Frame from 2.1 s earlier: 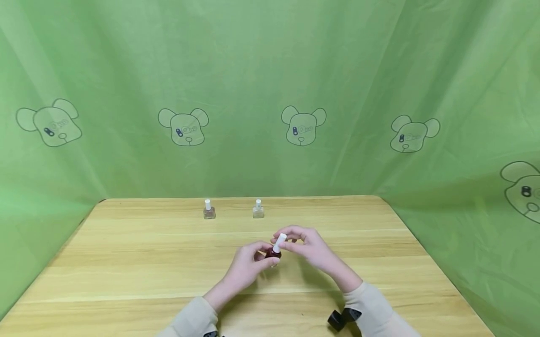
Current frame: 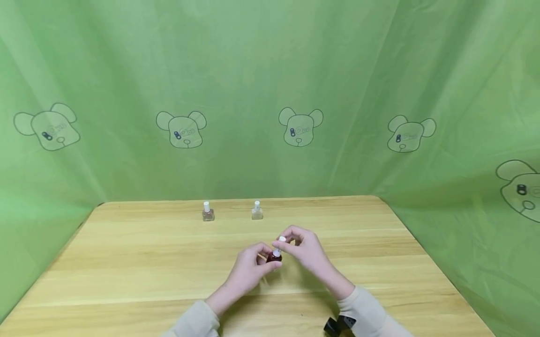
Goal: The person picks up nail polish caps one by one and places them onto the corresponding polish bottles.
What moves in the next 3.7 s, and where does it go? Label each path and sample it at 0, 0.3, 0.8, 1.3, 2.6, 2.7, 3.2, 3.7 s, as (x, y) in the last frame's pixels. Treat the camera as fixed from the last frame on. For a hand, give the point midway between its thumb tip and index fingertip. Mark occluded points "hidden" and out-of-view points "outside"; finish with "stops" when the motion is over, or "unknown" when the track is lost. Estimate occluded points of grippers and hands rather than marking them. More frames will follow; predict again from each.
dark red nail polish bottle: (274, 259) (274, 254) (286, 236) (301, 225) (313, 210) stops
white nail polish cap: (279, 245) (280, 240) (290, 223) (304, 214) (315, 201) stops
left hand: (292, 258) (293, 251) (305, 233) (319, 222) (329, 208) stops
right hand: (289, 241) (296, 232) (321, 212) (356, 195) (396, 200) (396, 201) (396, 209) (398, 210)

